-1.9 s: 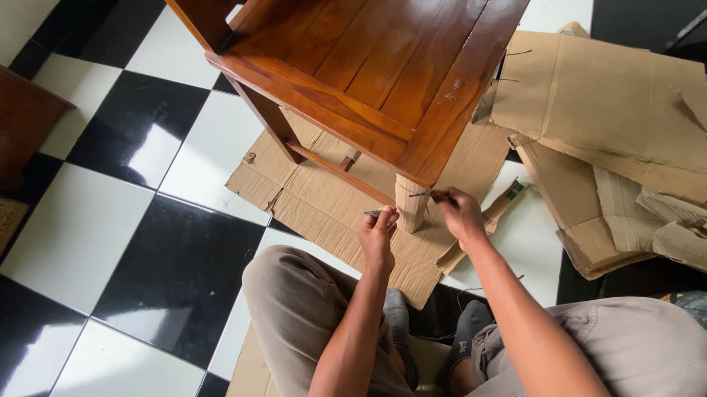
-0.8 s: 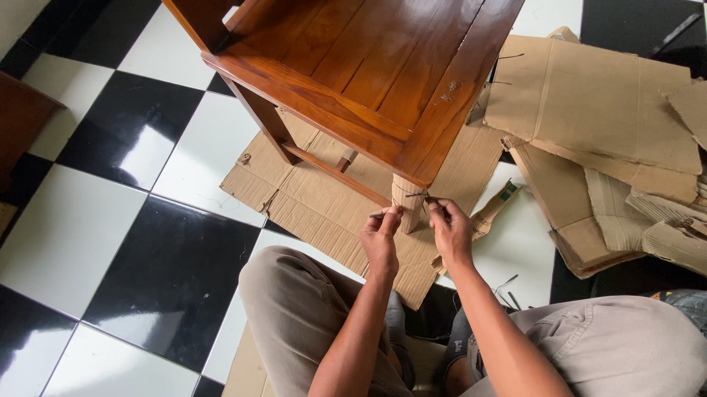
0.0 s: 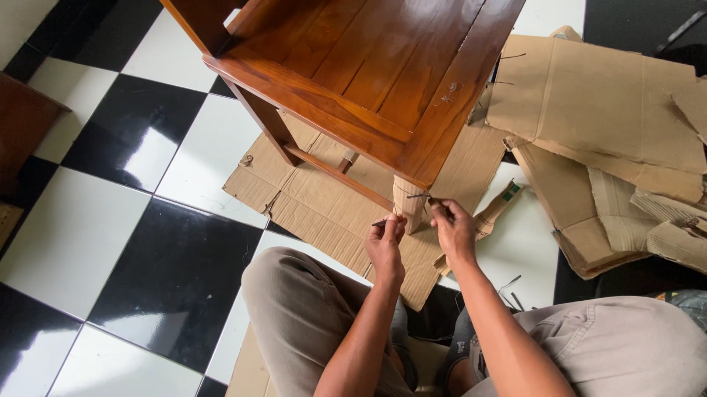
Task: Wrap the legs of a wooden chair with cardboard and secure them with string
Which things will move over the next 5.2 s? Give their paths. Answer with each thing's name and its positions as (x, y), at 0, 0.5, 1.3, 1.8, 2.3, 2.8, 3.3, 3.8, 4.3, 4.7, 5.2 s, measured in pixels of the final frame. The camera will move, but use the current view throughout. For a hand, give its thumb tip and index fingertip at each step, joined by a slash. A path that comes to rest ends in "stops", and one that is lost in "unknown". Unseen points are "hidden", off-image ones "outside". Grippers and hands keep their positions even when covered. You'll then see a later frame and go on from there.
black plastic string: (398, 214) (401, 215) (413, 218) (418, 219) (414, 219) (414, 223) (418, 224) (418, 225) (416, 221) stops
left hand: (393, 214)/(393, 216) (403, 215)/(399, 218) (413, 219)/(411, 219) (421, 223)/(417, 223) (425, 226)/(423, 229) (425, 234)/(422, 226) (421, 226)/(419, 226) (419, 225)/(417, 225) (418, 223)/(417, 225) (416, 226)/(417, 227) (411, 226)/(410, 230)
right hand: (432, 205)/(428, 206) (433, 207)/(430, 209) (417, 231)/(414, 234) (406, 246)/(411, 251) (417, 220)/(418, 221) (422, 220)/(420, 223) (430, 232)/(428, 240) (437, 243)/(439, 248) (436, 235)/(436, 226) (425, 228)/(423, 226) (422, 226)/(414, 223)

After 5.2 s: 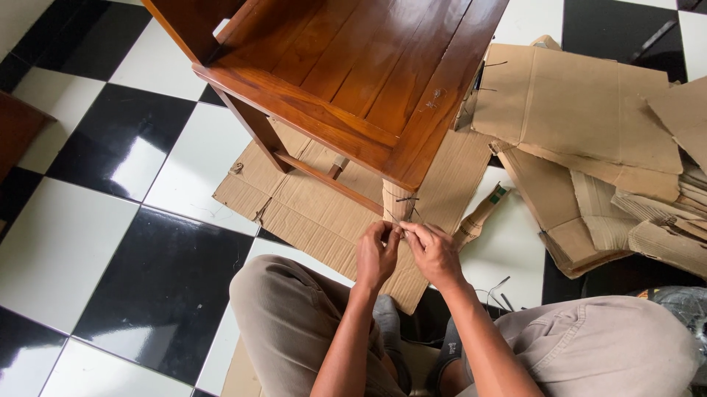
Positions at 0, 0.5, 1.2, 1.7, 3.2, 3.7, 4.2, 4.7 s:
black plastic string: (399, 225) (402, 222) (403, 223) (404, 221) (405, 220) (411, 216) (410, 220) (408, 221)
left hand: (398, 232)/(398, 235) (385, 221)/(402, 224) (406, 239)/(406, 221) (400, 229)/(396, 228) (396, 230)/(398, 226) (411, 226)/(413, 221) (410, 232)/(413, 227) (414, 240)/(418, 234)
right hand: (410, 232)/(401, 229) (409, 229)/(407, 233) (407, 229)/(409, 236) (416, 223)/(417, 222) (421, 216)/(421, 217) (425, 215)/(422, 218) (414, 231)/(408, 229) (408, 226)/(412, 227)

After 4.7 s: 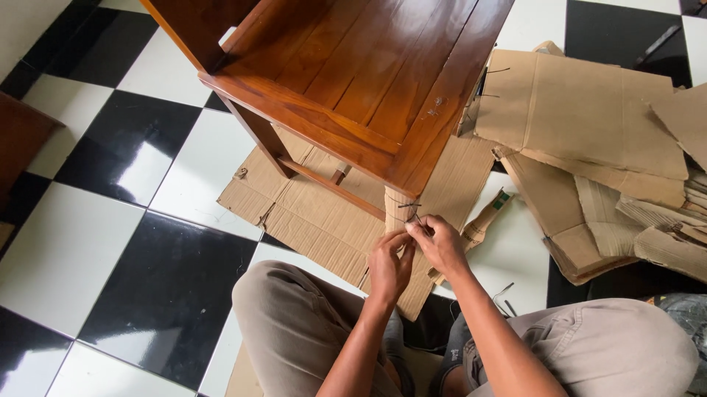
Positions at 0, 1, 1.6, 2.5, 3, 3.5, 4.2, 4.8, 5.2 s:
left hand: (413, 245)/(417, 239) (405, 239)/(404, 238) (376, 225)/(395, 228) (400, 223)/(402, 230) (399, 225)/(401, 229) (402, 231)/(403, 229) (401, 227)/(401, 224) (400, 226)/(401, 227) (402, 227)/(403, 230)

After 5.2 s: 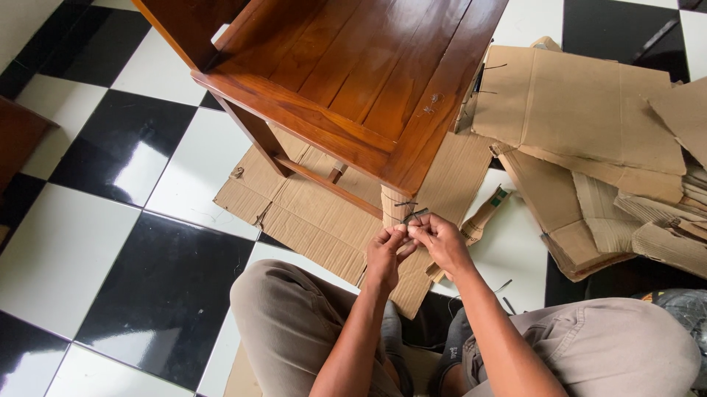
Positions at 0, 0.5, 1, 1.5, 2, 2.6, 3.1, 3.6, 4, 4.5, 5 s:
right hand: (409, 228)/(408, 224) (404, 225)/(410, 220) (408, 221)/(412, 220) (411, 219)/(415, 212) (410, 223)/(414, 220) (412, 225)/(413, 221) (405, 222)/(412, 219) (407, 224)/(409, 224) (405, 227)/(406, 226) (409, 231)/(415, 223) (406, 231)/(411, 230)

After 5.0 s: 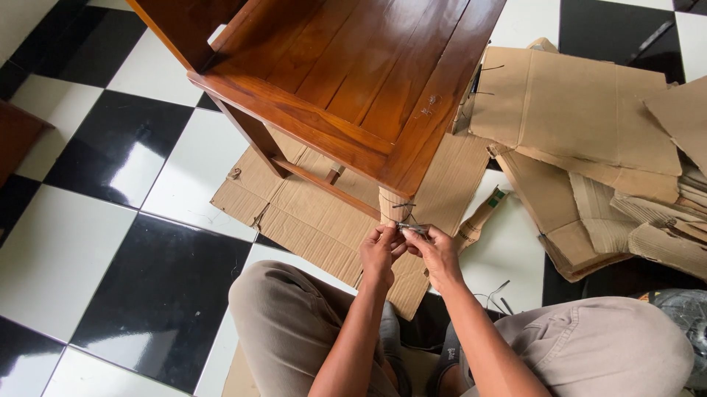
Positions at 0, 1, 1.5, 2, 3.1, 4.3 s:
left hand: (392, 224)/(393, 227) (387, 221)/(390, 226) (384, 218)/(389, 221) (388, 217)/(392, 222) (454, 285)/(456, 289) (456, 320)/(455, 320)
right hand: (403, 232)/(409, 231) (426, 221)/(427, 221) (427, 219)/(429, 220) (435, 218)/(437, 220) (476, 276)/(478, 276) (485, 337)/(487, 317)

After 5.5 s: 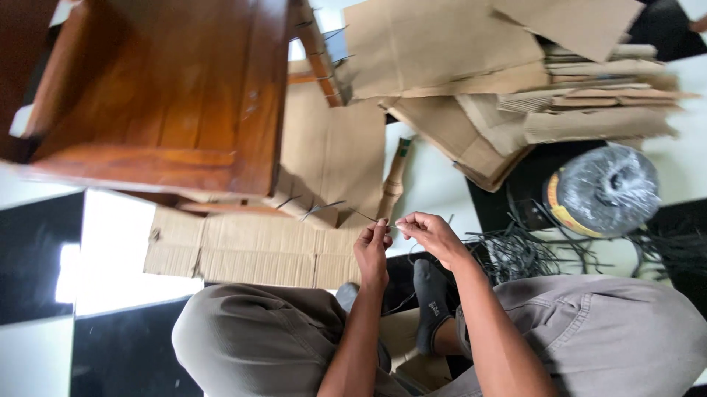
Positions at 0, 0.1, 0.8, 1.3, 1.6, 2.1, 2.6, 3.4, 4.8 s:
black plastic string: (391, 226) (378, 231) (366, 196) (333, 189) (315, 194) (296, 219) (309, 225) (319, 230) (318, 233)
left hand: (382, 221)/(387, 223) (367, 226)/(371, 230) (298, 229)/(299, 225) (300, 223)/(295, 205) (293, 209)/(290, 189) (285, 225)/(286, 224) (307, 235)/(309, 235) (315, 230)/(315, 234) (319, 235)/(319, 236)
right hand: (399, 224)/(397, 227) (389, 228)/(392, 233) (381, 204)/(385, 208) (342, 191)/(348, 195) (311, 202)/(305, 192) (329, 202)/(327, 202) (335, 215)/(340, 217) (324, 234)/(327, 238) (320, 242)/(324, 232)

